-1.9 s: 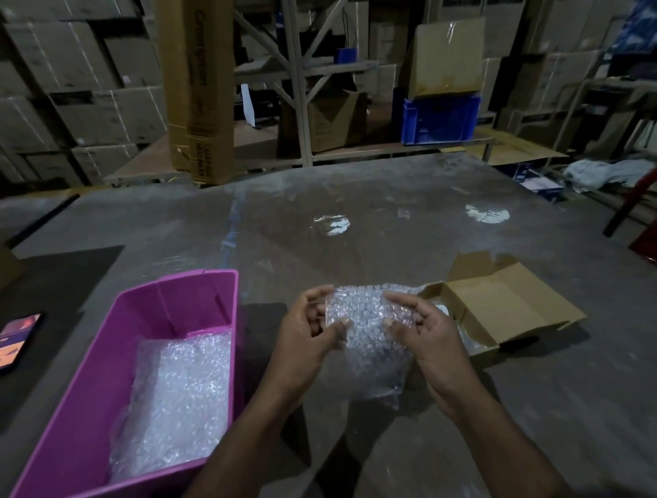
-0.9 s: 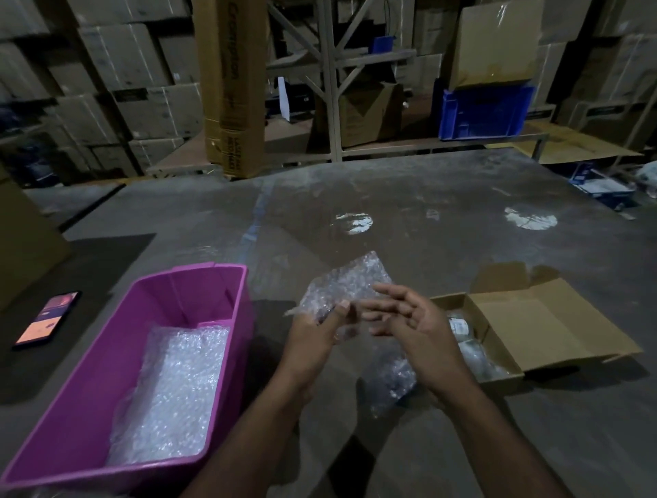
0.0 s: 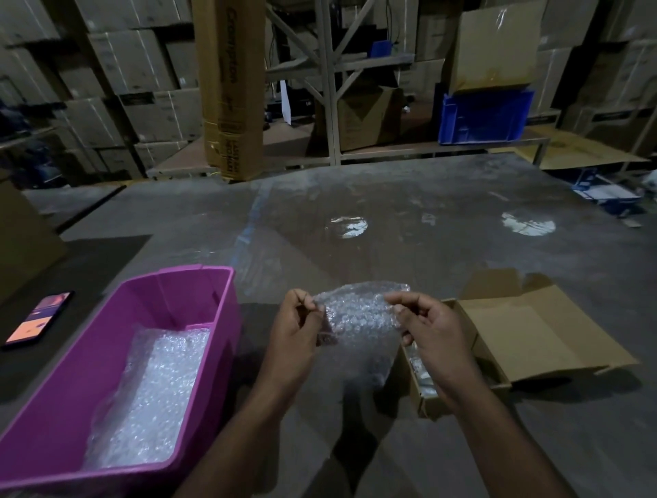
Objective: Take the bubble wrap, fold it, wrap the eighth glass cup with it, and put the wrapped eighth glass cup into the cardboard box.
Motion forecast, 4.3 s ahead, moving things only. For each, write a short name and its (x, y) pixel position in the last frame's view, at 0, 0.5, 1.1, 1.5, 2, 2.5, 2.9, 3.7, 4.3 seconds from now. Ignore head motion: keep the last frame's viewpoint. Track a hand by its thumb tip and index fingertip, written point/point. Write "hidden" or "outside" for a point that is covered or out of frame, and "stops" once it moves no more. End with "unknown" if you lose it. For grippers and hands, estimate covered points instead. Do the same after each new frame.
clear bubble wrap sheet: (361, 327) (363, 329) (367, 319) (369, 352) (371, 328) (375, 327) (377, 328) (374, 320) (370, 335)
left hand: (317, 306)/(316, 312) (350, 324)/(343, 287) (349, 319)/(342, 320) (336, 311)/(337, 293) (360, 327)/(355, 302) (357, 331)/(357, 318) (354, 311)/(353, 308) (366, 325)/(364, 316) (353, 307)/(367, 302)
right hand: (396, 307)/(387, 298) (383, 324)/(386, 295) (386, 318)/(389, 321) (399, 305)/(395, 294) (389, 324)/(391, 305) (394, 326)/(392, 326) (402, 313)/(392, 298) (396, 318)/(388, 315) (385, 326)/(387, 307)

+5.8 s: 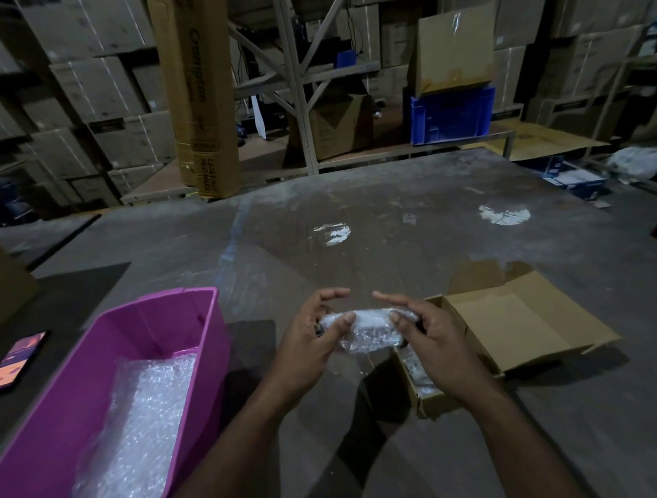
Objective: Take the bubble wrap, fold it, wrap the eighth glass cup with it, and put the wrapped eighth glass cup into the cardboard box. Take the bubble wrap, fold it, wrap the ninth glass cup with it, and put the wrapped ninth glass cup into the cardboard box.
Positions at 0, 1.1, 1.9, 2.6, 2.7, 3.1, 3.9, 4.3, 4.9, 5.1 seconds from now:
clear bubble wrap sheet: (368, 328) (403, 315) (418, 320) (428, 343) (429, 343) (430, 353) (436, 356) stops
clear bubble wrap sheet: (140, 428) (140, 428) (140, 428) (140, 428) (140, 428) (140, 428) (140, 428) (140, 428) (140, 412) (127, 420)
left hand: (352, 315)/(351, 297) (389, 311)/(396, 302) (403, 330)/(397, 324) (413, 341)/(407, 340) (417, 344)/(410, 346) (415, 352)/(403, 345) (305, 322)/(301, 326) (152, 375)/(156, 370) (121, 475)/(138, 411) (119, 489)/(135, 406)
right hand: (390, 313)/(374, 295) (412, 318)/(405, 310) (431, 313)/(426, 307) (451, 335)/(447, 336) (456, 335)/(451, 335) (461, 342)/(450, 341) (340, 350)/(323, 349) (211, 407)/(194, 412) (152, 459)/(157, 441) (160, 427)/(159, 429)

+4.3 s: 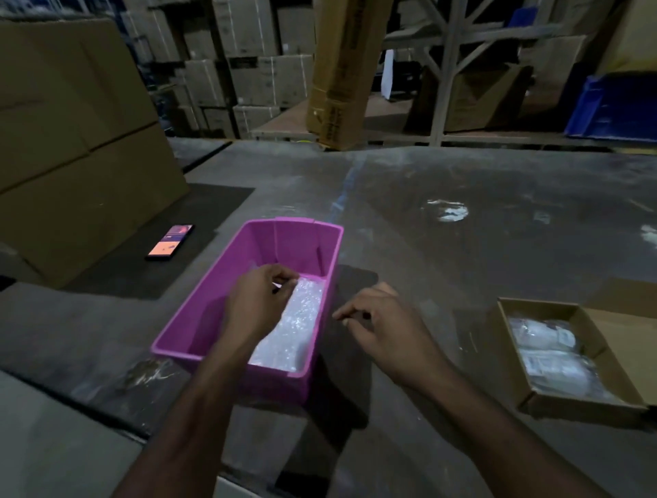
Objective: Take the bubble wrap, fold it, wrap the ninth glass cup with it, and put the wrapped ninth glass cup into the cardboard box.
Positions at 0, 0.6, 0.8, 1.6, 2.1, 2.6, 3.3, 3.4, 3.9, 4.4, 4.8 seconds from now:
clear bubble wrap sheet: (288, 327) (272, 307) (265, 309) (268, 284) (394, 318) (464, 339) (541, 336) (549, 336) (558, 328) (570, 352) (572, 333)
left hand: (295, 280)/(297, 278) (249, 348)/(263, 306) (248, 357)/(262, 302) (275, 232)/(277, 235) (372, 257)/(358, 242) (429, 287)/(398, 279) (503, 314)/(505, 286) (512, 320)/(515, 291) (522, 299)/(527, 304) (500, 286)/(536, 297) (544, 313)/(544, 301)
right hand: (347, 321)/(333, 319) (273, 345)/(276, 334) (285, 324)/(282, 325) (310, 276)/(323, 261) (470, 292)/(490, 289) (542, 329)/(536, 309) (572, 334)/(593, 311) (580, 334)/(605, 312) (603, 340)/(620, 344) (621, 320)/(602, 313) (604, 331)/(609, 323)

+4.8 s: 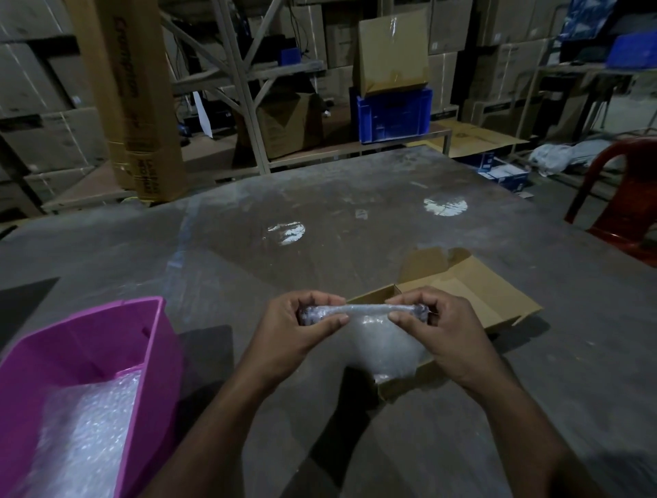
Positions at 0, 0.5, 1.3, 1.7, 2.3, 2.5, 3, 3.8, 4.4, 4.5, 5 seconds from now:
clear bubble wrap sheet: (370, 328) (374, 337) (370, 331) (370, 336) (370, 328) (373, 325) (366, 314) (367, 314) (374, 299) (370, 299) (361, 312)
left hand: (346, 319)/(344, 307) (331, 304)/(334, 293) (339, 308)/(335, 316) (329, 299)/(349, 299) (340, 305)/(342, 310) (327, 300)/(338, 302) (347, 316)/(346, 308) (350, 321)/(347, 314) (352, 292)/(348, 299) (349, 287)/(350, 291) (349, 311)/(355, 292)
right hand: (391, 314)/(391, 306) (404, 306)/(389, 293) (399, 305)/(385, 298) (386, 327)/(384, 303) (405, 303)/(394, 284) (396, 315)/(388, 293) (397, 312)/(393, 309) (397, 311)/(396, 312) (383, 305)/(391, 298) (378, 312)/(387, 306) (372, 328)/(374, 319)

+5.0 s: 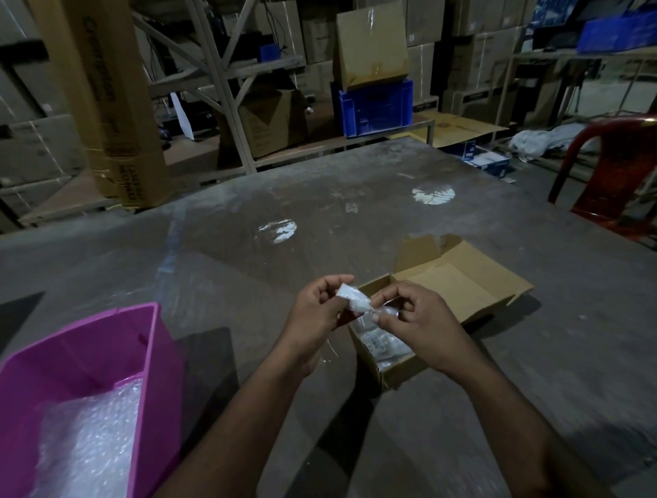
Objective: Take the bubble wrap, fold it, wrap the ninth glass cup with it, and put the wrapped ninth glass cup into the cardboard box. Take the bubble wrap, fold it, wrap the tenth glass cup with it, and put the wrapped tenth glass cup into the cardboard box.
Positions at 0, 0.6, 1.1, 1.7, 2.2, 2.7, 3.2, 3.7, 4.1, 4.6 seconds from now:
clear bubble wrap sheet: (361, 302) (364, 301) (382, 301) (378, 291) (382, 301) (379, 313) (377, 318) (380, 318) (379, 318) (377, 326)
left hand: (349, 302)/(354, 283) (355, 303)/(348, 290) (382, 308)/(381, 295) (361, 292)/(365, 290) (379, 314)/(376, 299) (371, 319)/(366, 311) (361, 324)/(360, 322) (367, 330)/(363, 329) (365, 328)/(363, 328) (312, 302)/(310, 307)
right hand: (373, 317)/(374, 307) (372, 310)/(374, 300) (394, 305)/(391, 295) (397, 300)/(381, 272) (382, 308)/(374, 288) (387, 313)/(387, 304) (395, 303)/(385, 311) (407, 312)/(386, 313) (406, 311)/(382, 309) (389, 294)/(363, 294)

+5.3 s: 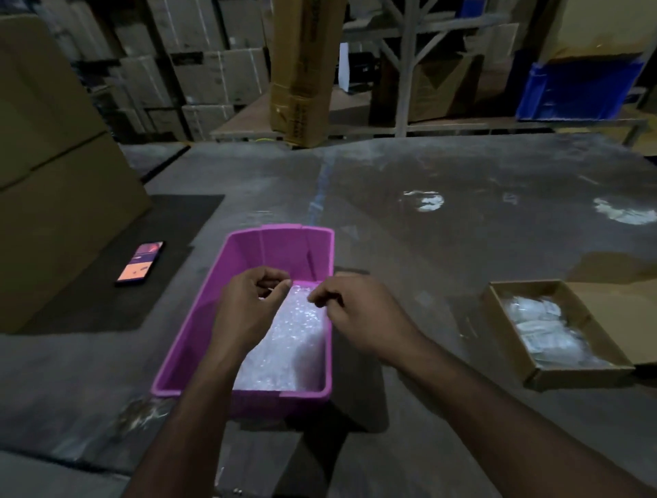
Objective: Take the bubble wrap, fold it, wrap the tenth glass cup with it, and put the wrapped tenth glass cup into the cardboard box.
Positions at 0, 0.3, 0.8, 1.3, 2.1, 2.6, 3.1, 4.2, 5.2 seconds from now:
clear bubble wrap sheet: (287, 344) (287, 344) (266, 335) (263, 314) (408, 325) (508, 324) (560, 282) (530, 311) (528, 320)
left hand: (288, 280)/(287, 276) (269, 326)/(262, 303) (264, 339)/(263, 299) (258, 290)/(261, 272) (391, 270)/(390, 279) (459, 277)/(443, 231) (526, 289)/(521, 270) (505, 273)/(493, 276) (505, 297)/(495, 285)
right hand: (331, 297)/(308, 296) (286, 364)/(291, 347) (300, 326)/(295, 329) (310, 280)/(301, 287) (444, 323)/(467, 297) (576, 301)/(590, 297) (592, 300)/(596, 286) (578, 286)/(561, 279) (565, 309)/(568, 294)

